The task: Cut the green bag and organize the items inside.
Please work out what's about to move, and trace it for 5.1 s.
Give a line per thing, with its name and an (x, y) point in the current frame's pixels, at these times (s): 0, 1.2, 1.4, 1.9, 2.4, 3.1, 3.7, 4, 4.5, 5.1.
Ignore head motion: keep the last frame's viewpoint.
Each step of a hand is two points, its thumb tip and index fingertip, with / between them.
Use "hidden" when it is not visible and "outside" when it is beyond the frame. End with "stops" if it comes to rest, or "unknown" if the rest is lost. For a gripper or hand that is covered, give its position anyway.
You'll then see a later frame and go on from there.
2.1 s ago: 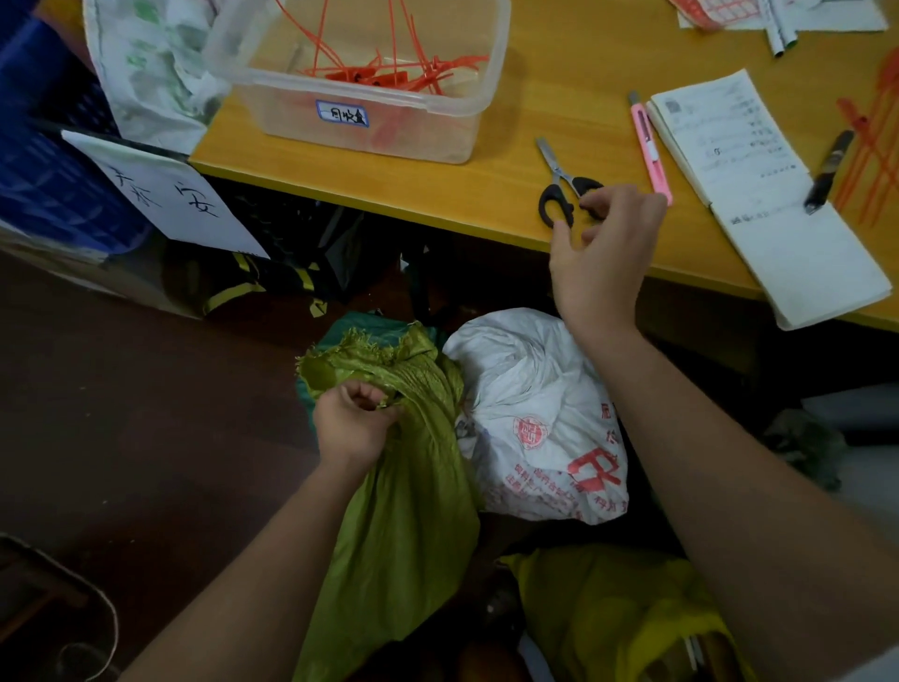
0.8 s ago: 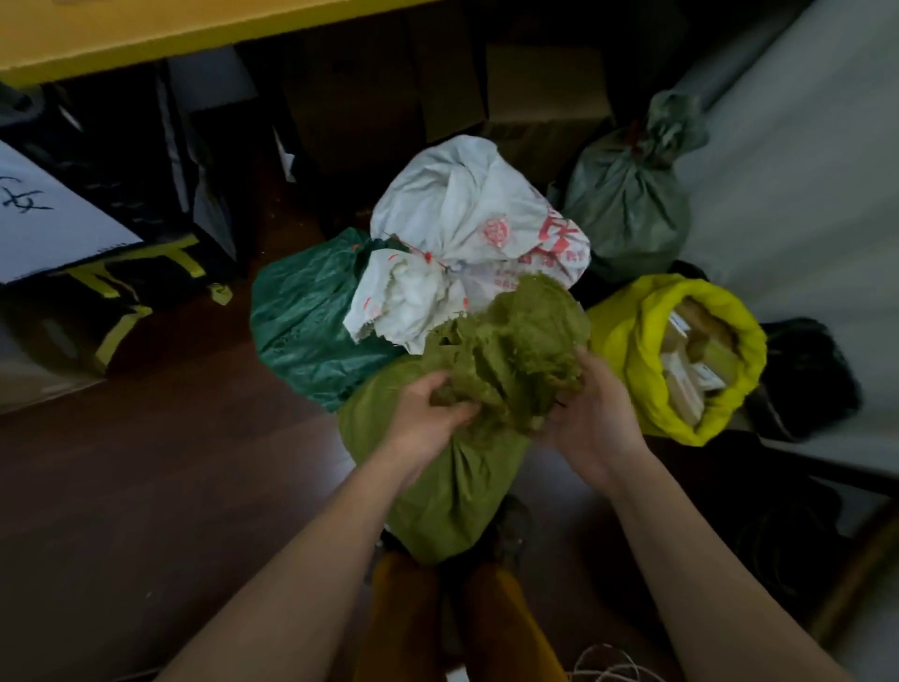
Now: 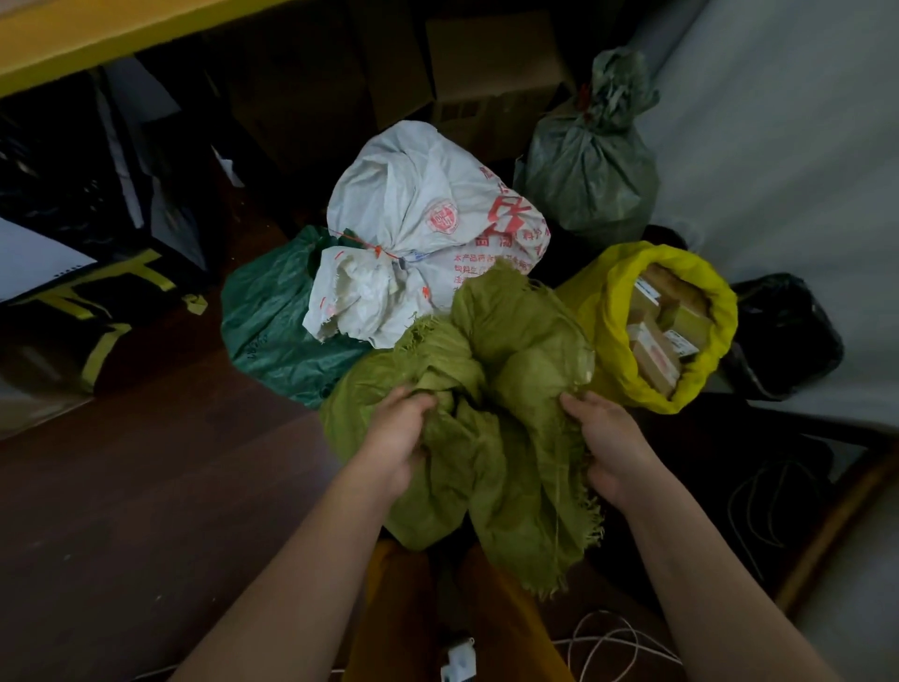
olive green woven sack: (478, 422) (473, 478) (466, 484) (451, 483) (451, 491) (438, 488) (427, 497) (433, 500) (443, 502) (459, 487)
left hand: (435, 397)/(432, 386) (482, 400)/(486, 402) (474, 392)/(473, 408) (443, 409)/(438, 377) (449, 405)/(445, 387) (412, 399)/(419, 388) (404, 441)/(412, 410) (395, 428)/(383, 403) (413, 424)/(404, 417) (402, 406)/(408, 390)
right hand: (558, 395)/(545, 391) (546, 353)/(535, 339) (540, 344)/(560, 313) (507, 410)/(502, 395) (518, 369)/(501, 372) (502, 393)/(499, 376) (465, 436)/(476, 416) (497, 402)/(492, 404) (528, 415)/(493, 417) (524, 399)/(522, 405)

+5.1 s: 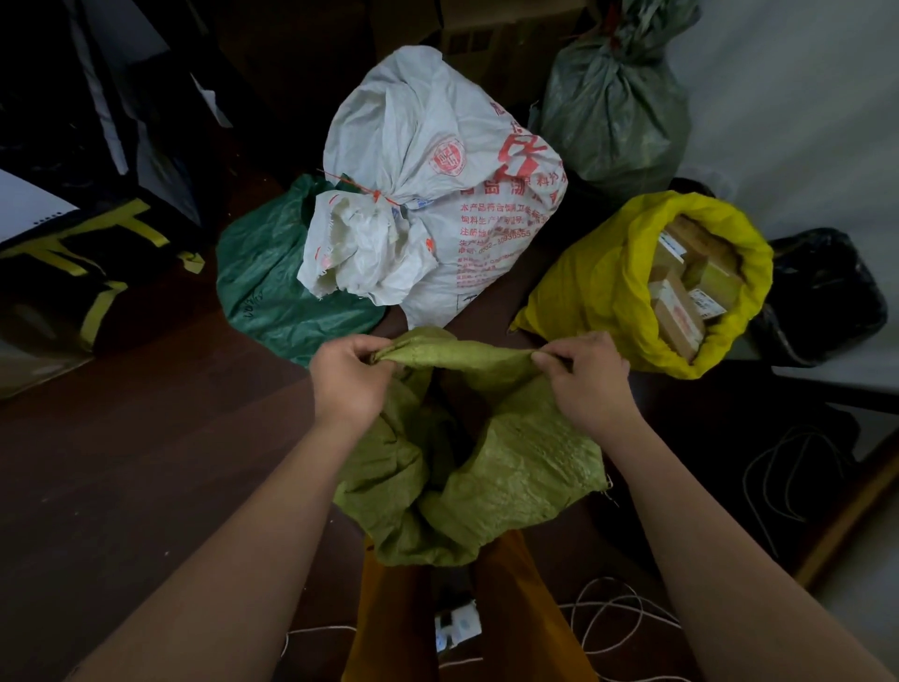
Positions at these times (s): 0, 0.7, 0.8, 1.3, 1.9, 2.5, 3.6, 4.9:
olive green woven sack: (461, 447) (457, 450) (452, 449) (439, 435) (468, 435) (522, 487) (569, 468) (578, 461)
left hand: (399, 359)/(404, 341) (446, 347)/(448, 348) (433, 343)/(434, 339) (426, 424)/(401, 396) (415, 374)/(422, 370) (496, 356)/(506, 355) (607, 433)/(653, 402) (574, 397)/(577, 406)
right hand: (534, 353)/(532, 360) (455, 392)/(469, 365) (458, 376)/(472, 363) (496, 331)/(505, 329) (556, 368)/(574, 362) (617, 460)/(632, 460) (682, 498)/(672, 462) (633, 410)/(621, 423)

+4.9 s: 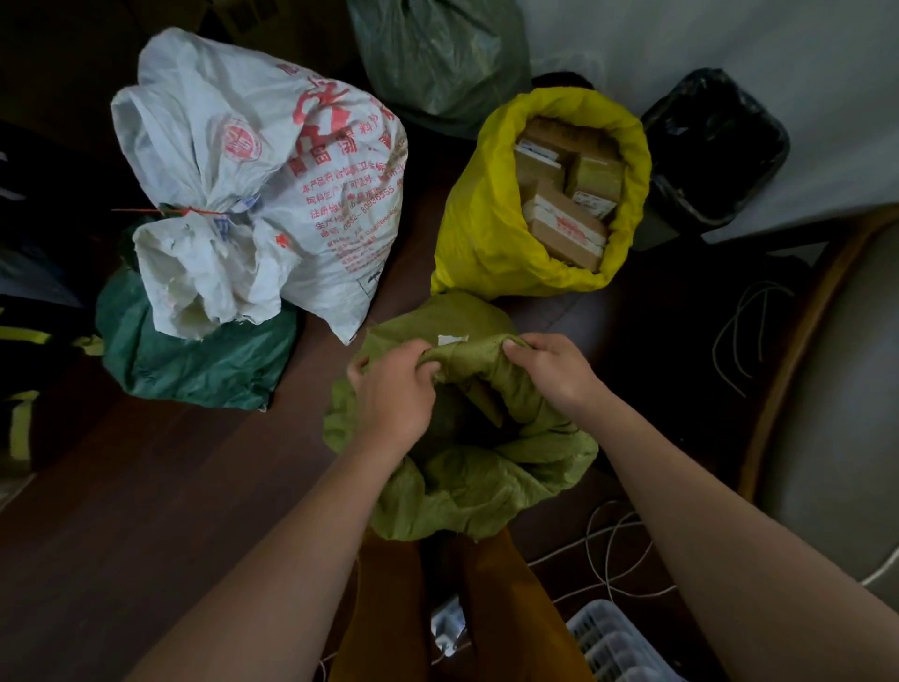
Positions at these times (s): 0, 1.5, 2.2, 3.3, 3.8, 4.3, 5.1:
olive green woven sack: (461, 419) (404, 412) (458, 397) (449, 414) (454, 419) (451, 414) (365, 410)
left hand: (431, 354)/(438, 363) (364, 347)/(365, 334) (413, 394)/(404, 387) (394, 385)/(371, 404) (442, 407)/(396, 407) (418, 445)/(392, 398) (323, 404)/(319, 406)
right hand: (504, 344)/(503, 361) (400, 379)/(386, 315) (434, 316)/(459, 325) (402, 351)/(397, 348) (406, 344)/(392, 348) (409, 332)/(398, 338) (400, 341)/(397, 346)

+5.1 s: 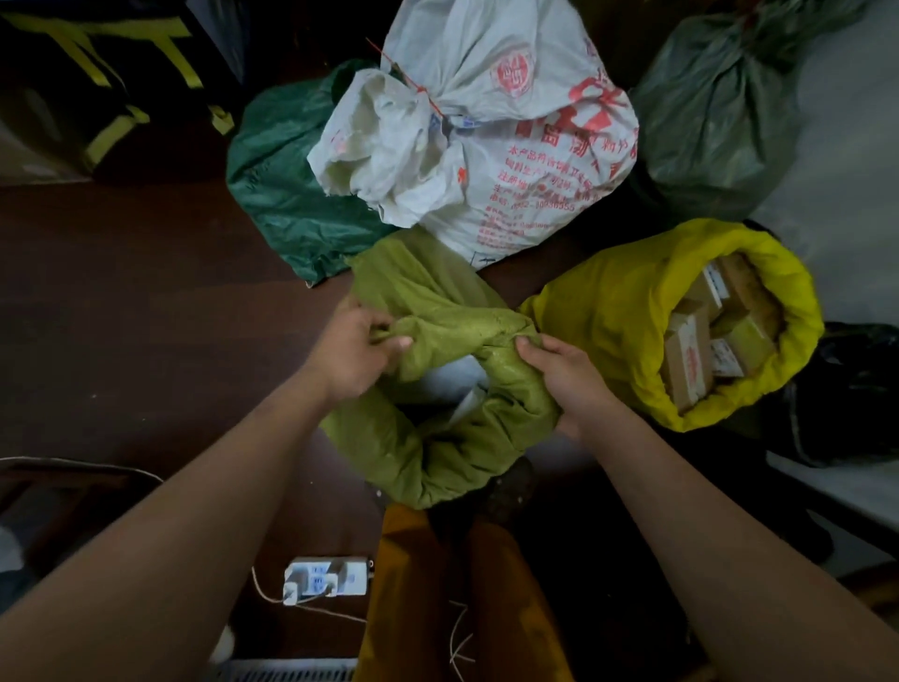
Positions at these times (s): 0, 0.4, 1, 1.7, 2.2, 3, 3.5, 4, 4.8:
olive green woven sack: (435, 373) (449, 378) (458, 368) (436, 352) (438, 343) (422, 337) (415, 338) (431, 341) (458, 348)
left hand: (411, 340)/(402, 336) (392, 331)/(377, 329) (423, 307)/(421, 316) (413, 277)/(410, 280) (397, 302)/(396, 293) (380, 278)/(389, 277) (401, 308)/(363, 292) (353, 334)/(361, 308) (421, 289)/(435, 277)
right hand: (511, 343)/(501, 342) (530, 333)/(509, 342) (549, 312)/(538, 311) (465, 300)/(460, 290) (482, 265)/(476, 271) (413, 316)/(394, 251) (430, 282)/(414, 268) (439, 272)/(430, 263) (518, 307)/(512, 299)

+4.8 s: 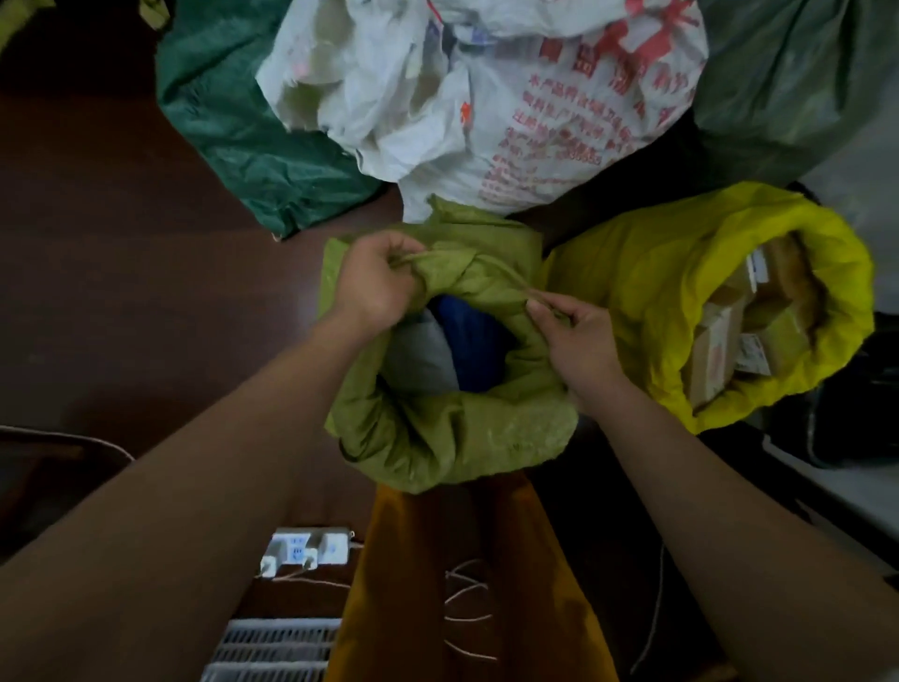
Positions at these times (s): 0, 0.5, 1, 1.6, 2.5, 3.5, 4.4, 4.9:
olive green woven sack: (452, 349) (495, 342) (497, 347) (511, 353) (495, 357) (502, 360) (466, 353) (461, 363)
left hand: (409, 273)/(427, 259) (420, 255)/(432, 271) (478, 268)/(463, 251) (442, 273)/(457, 275) (442, 270)/(440, 282) (429, 304)/(419, 260) (432, 270)/(426, 271) (393, 291)/(415, 283)
right hand: (530, 301)/(522, 288) (609, 277)/(601, 261) (621, 283)/(611, 273) (548, 295)/(555, 242) (518, 268)/(517, 238) (489, 252)/(483, 248) (545, 249)/(542, 241) (560, 261)/(552, 257)

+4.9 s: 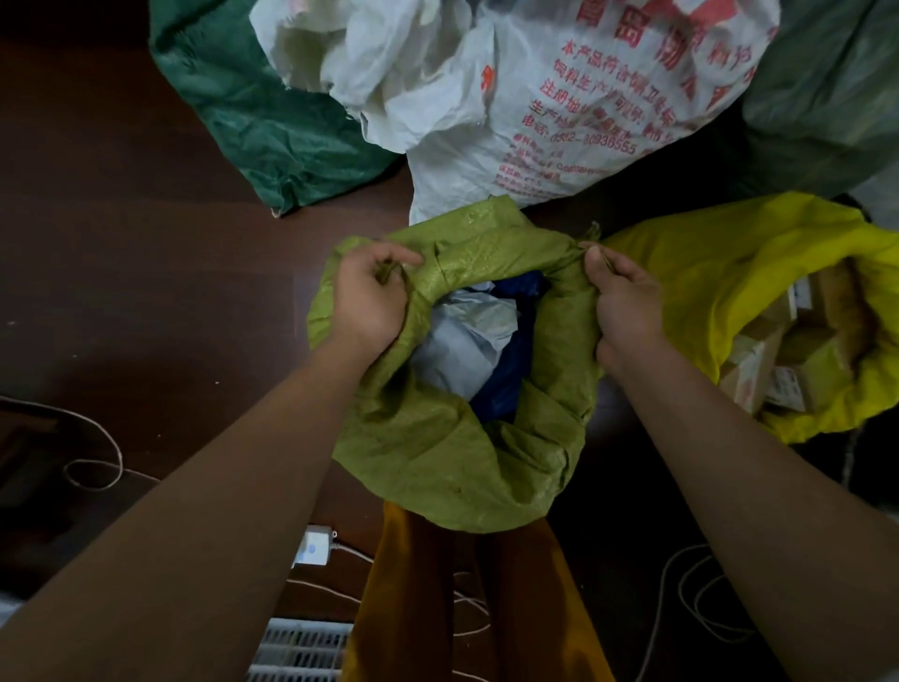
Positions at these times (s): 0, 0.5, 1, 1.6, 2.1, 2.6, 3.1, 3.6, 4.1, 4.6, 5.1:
olive green woven sack: (461, 363) (457, 359) (434, 355) (467, 365) (461, 376) (475, 385) (459, 377) (464, 381) (466, 378) (398, 363) (411, 329)
left hand: (390, 275)/(416, 267) (388, 278)/(390, 278) (278, 212)/(297, 187) (373, 256)/(391, 271) (371, 267)/(393, 258) (398, 320)/(381, 278) (347, 293)/(368, 282) (341, 304)/(323, 296) (377, 359)/(351, 297) (341, 292)/(306, 241) (343, 252)/(346, 250)
right hand: (583, 254)/(574, 249) (573, 251)/(567, 247) (505, 265)/(498, 256) (583, 256)/(570, 255) (448, 284)/(444, 256) (470, 227)/(495, 275) (462, 260)/(457, 246) (454, 278)/(446, 248) (467, 249)/(466, 247) (486, 279)/(479, 283) (560, 294)/(559, 292)

